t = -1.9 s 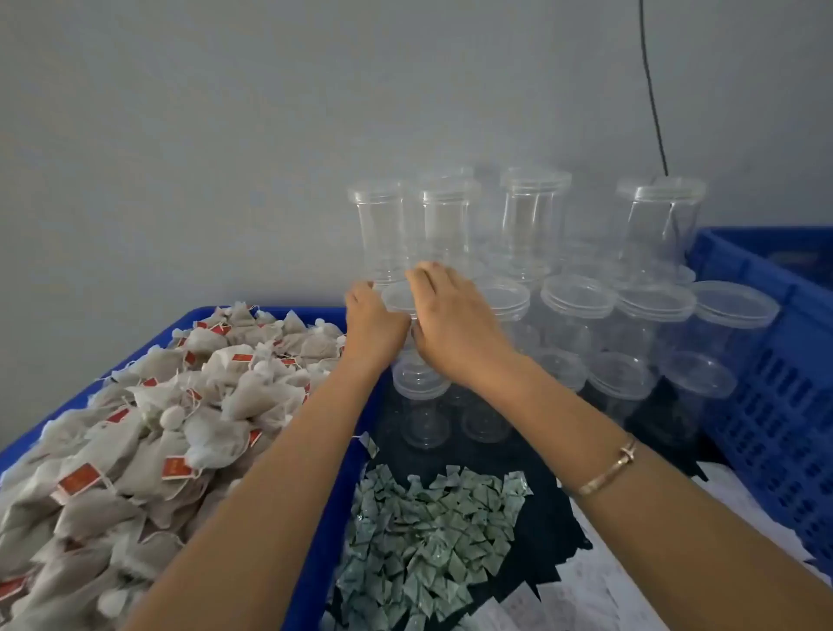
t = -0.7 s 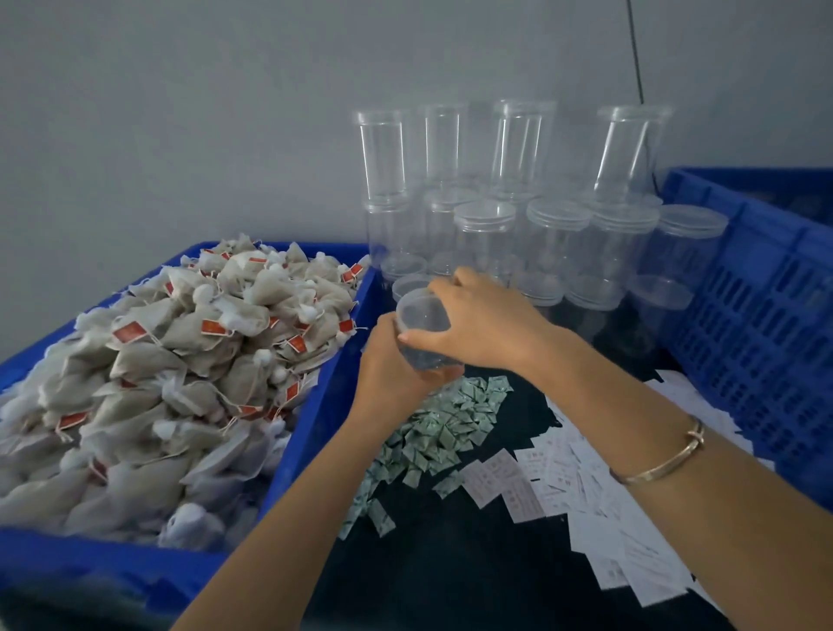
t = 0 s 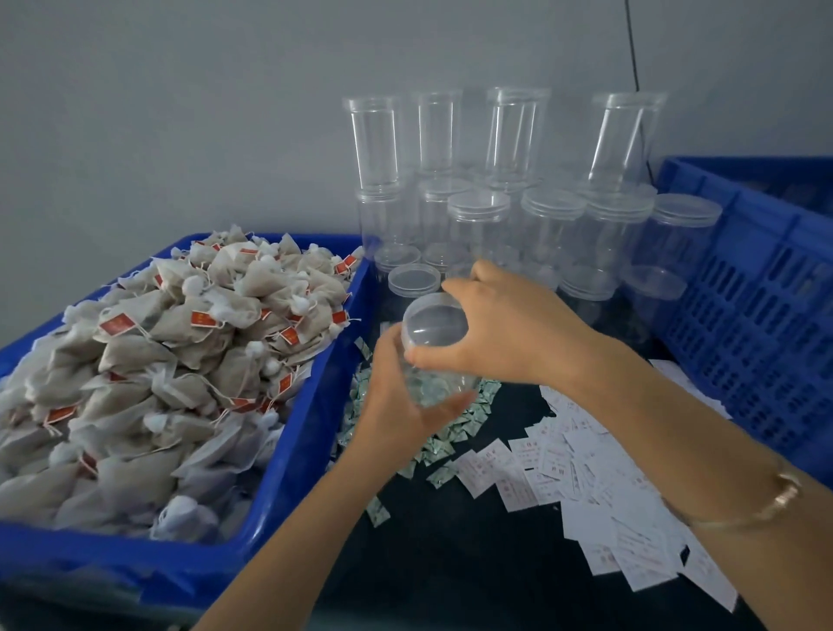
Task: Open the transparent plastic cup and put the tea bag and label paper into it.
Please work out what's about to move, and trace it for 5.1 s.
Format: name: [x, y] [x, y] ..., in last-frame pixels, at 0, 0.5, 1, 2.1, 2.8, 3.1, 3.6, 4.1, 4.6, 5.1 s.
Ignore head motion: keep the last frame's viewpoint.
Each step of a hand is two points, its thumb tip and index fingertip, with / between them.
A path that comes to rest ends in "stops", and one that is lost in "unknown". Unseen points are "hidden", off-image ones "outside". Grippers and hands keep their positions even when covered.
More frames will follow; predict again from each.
transparent plastic cup: [436, 356] [493, 480] [502, 463] [503, 467] [501, 464] [498, 472] [502, 459] [503, 460] [504, 462] [477, 460]
clear round lid: [436, 323] [496, 448] [506, 436] [507, 437] [503, 433] [503, 443] [557, 320] [514, 359] [521, 361] [521, 361]
left hand: [484, 397]/[431, 324] [540, 539]/[496, 438] [526, 517]/[498, 435] [526, 520]/[494, 445] [527, 516]/[497, 431] [531, 520]/[494, 436] [530, 522]/[495, 432] [535, 524]/[492, 422] [522, 486]/[463, 382] [284, 326]/[279, 284]
right hand: [400, 350]/[443, 314] [461, 494]/[499, 437] [465, 470]/[509, 413] [470, 476]/[491, 405] [467, 483]/[482, 413] [537, 446]/[450, 446] [538, 362]/[542, 293] [491, 371]/[521, 372] [502, 500]/[521, 410] [442, 512]/[488, 413]

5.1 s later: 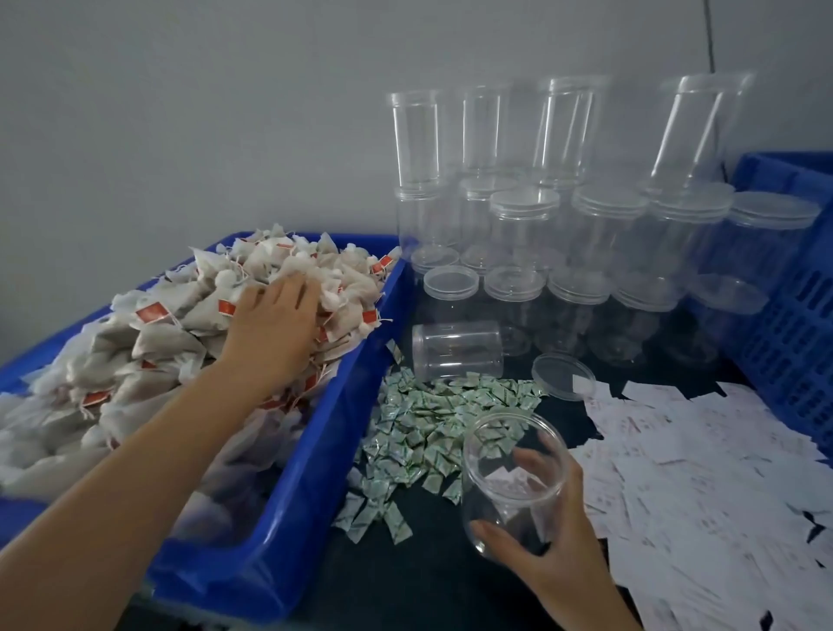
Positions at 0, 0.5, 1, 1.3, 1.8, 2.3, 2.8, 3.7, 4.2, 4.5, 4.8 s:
white tea bag with red tag: [294, 271] [319, 236] [543, 487] [543, 487] [543, 487] [543, 487] [543, 487] hidden hidden hidden hidden
white tea bag with red tag: hidden hidden hidden hidden [314, 285] [310, 288] [385, 269] [522, 498] [522, 498] hidden hidden
white tea bag with red tag: hidden hidden hidden hidden hidden hidden hidden [357, 291] [350, 263] [509, 455] [520, 500]
left hand: [314, 324]/[311, 281] [317, 225]/[317, 228] [484, 357]/[483, 348] [292, 285]/[284, 236] [300, 251]/[283, 260] [302, 276]/[291, 279] [383, 238]/[377, 240] [355, 299]/[344, 297] [334, 233]/[330, 238] [519, 409]/[519, 405] [369, 320]/[387, 286]

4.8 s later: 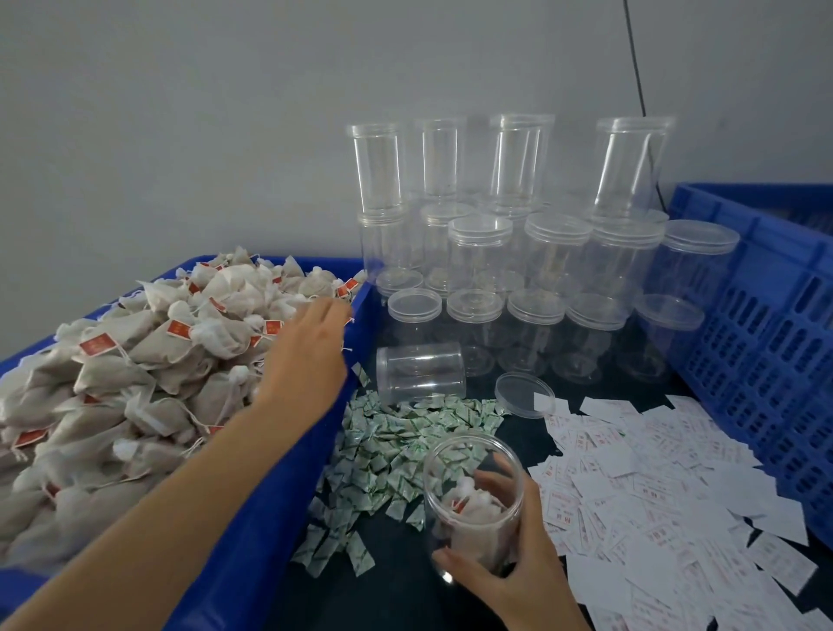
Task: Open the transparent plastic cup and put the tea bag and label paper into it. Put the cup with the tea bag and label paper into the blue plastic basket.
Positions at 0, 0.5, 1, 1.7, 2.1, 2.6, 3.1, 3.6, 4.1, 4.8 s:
transparent plastic cup: [474, 507] [474, 510] [484, 533] [472, 510] [473, 508] [481, 513] [484, 505] [748, 364] outside hidden
white tea bag with red tag: hidden [264, 325] [509, 490] [467, 500] [467, 500] hidden hidden hidden hidden hidden
white tea bag with red tag: hidden hidden hidden [233, 291] [260, 263] [471, 487] [491, 497] [491, 497] [491, 497] hidden
left hand: [329, 345]/[347, 311] [287, 341]/[282, 319] [513, 497]/[524, 471] [237, 306]/[227, 330] [269, 256]/[261, 267] [494, 484]/[500, 454] [501, 447]/[508, 440] [683, 305]/[678, 307] outside outside
right hand: [427, 573]/[488, 454] [428, 574]/[486, 454] [436, 572]/[484, 461] [428, 577]/[487, 455] [429, 573]/[488, 455] [431, 556]/[483, 452] [443, 534]/[493, 404] [759, 385]/[730, 246] outside outside

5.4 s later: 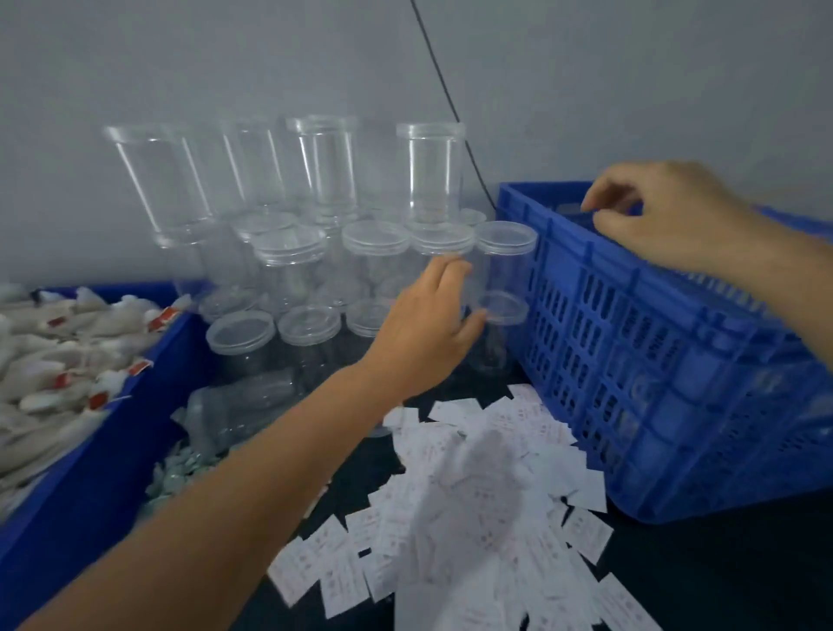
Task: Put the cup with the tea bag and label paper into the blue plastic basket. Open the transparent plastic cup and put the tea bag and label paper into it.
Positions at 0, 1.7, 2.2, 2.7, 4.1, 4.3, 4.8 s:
transparent plastic cup: [245, 410] hidden hidden hidden [317, 556] [321, 548] [311, 550]
clear round lid: [198, 423] hidden hidden hidden [265, 560] [238, 552] [355, 409]

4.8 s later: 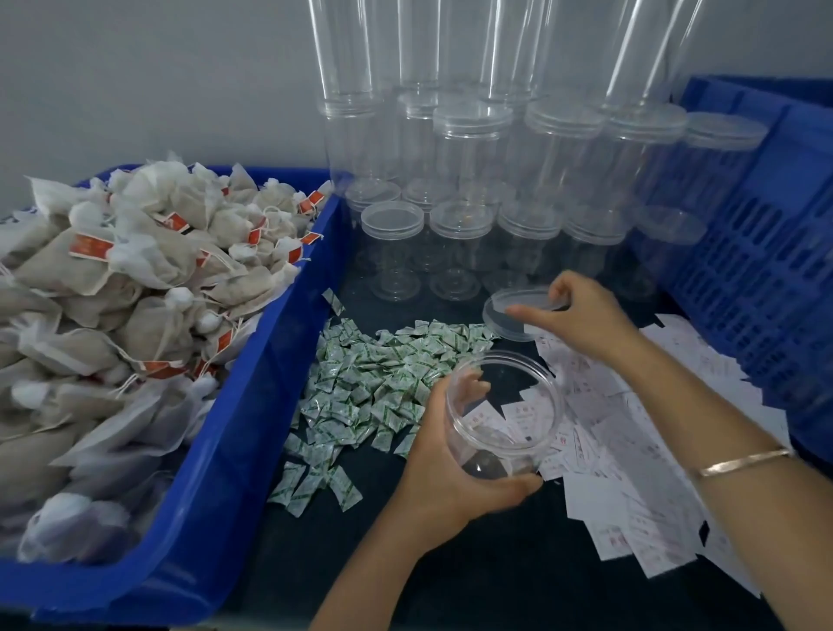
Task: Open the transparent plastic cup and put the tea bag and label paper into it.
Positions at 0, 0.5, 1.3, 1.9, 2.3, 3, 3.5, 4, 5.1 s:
transparent plastic cup: [502, 422] [503, 421] [466, 440] [466, 440] [469, 446] [466, 441] stops
bunch of white tea bags: hidden hidden [151, 238] [217, 219] [444, 357] [471, 210] [448, 331] [438, 356] [465, 455]
left hand: [540, 487]/[486, 379] [544, 490]/[490, 376] [162, 231]/[142, 248] [218, 109]/[211, 118] [466, 300]/[463, 315] [472, 90]/[494, 124] [464, 248]/[475, 272] [484, 246]/[473, 297] [228, 274]/[220, 240]
right hand: [505, 310]/[549, 308] [517, 310]/[529, 319] [428, 518]/[481, 381] [429, 517]/[482, 384] [426, 503]/[479, 380] [431, 506]/[479, 384] [427, 497]/[476, 382] [426, 501]/[479, 382] [425, 506]/[481, 384]

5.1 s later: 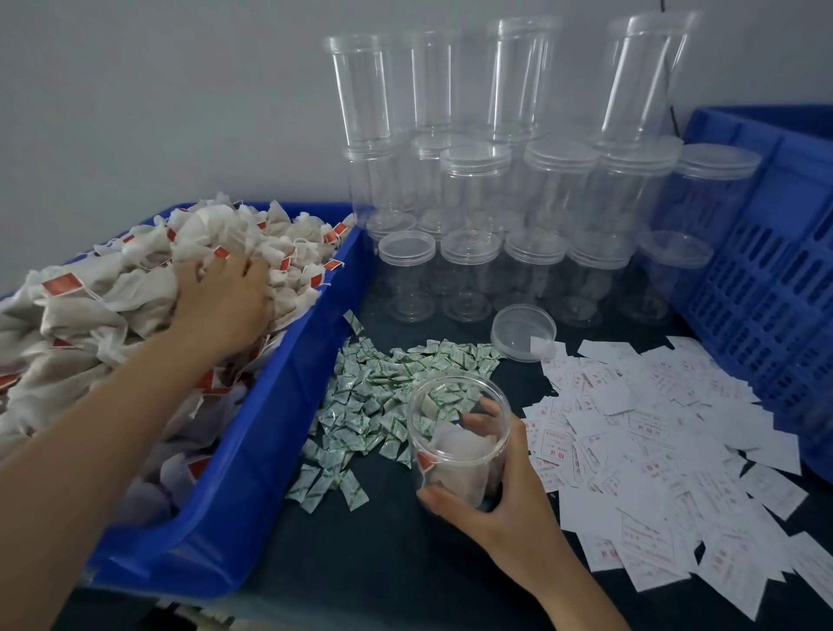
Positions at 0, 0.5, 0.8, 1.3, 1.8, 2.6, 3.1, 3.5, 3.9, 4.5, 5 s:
white tea bag with red tag: [234, 280] [234, 275] [263, 235] [458, 456] [458, 456] [458, 456] hidden hidden hidden hidden hidden
white tea bag with red tag: hidden hidden hidden hidden [250, 282] [225, 238] [459, 454] [459, 454] [459, 454] hidden hidden
white tea bag with red tag: hidden hidden hidden hidden hidden hidden hidden [249, 276] [254, 249] [470, 443] [470, 443]
left hand: [261, 296]/[255, 267] [260, 277]/[248, 276] [258, 207]/[258, 212] [390, 302]/[406, 266] [282, 296]/[275, 292] [179, 199]/[206, 205] [455, 341]/[463, 337] [275, 292]/[276, 288] [238, 226]/[249, 238] [469, 400]/[476, 361] [477, 420]/[461, 373]
right hand: [419, 503]/[476, 396] [420, 500]/[475, 397] [418, 499]/[475, 394] [419, 497]/[474, 395] [420, 502]/[476, 396] [420, 500]/[477, 392] [414, 504]/[469, 397] [415, 508]/[475, 398] [417, 508]/[473, 399] [418, 495]/[471, 393] [490, 478]/[455, 404]

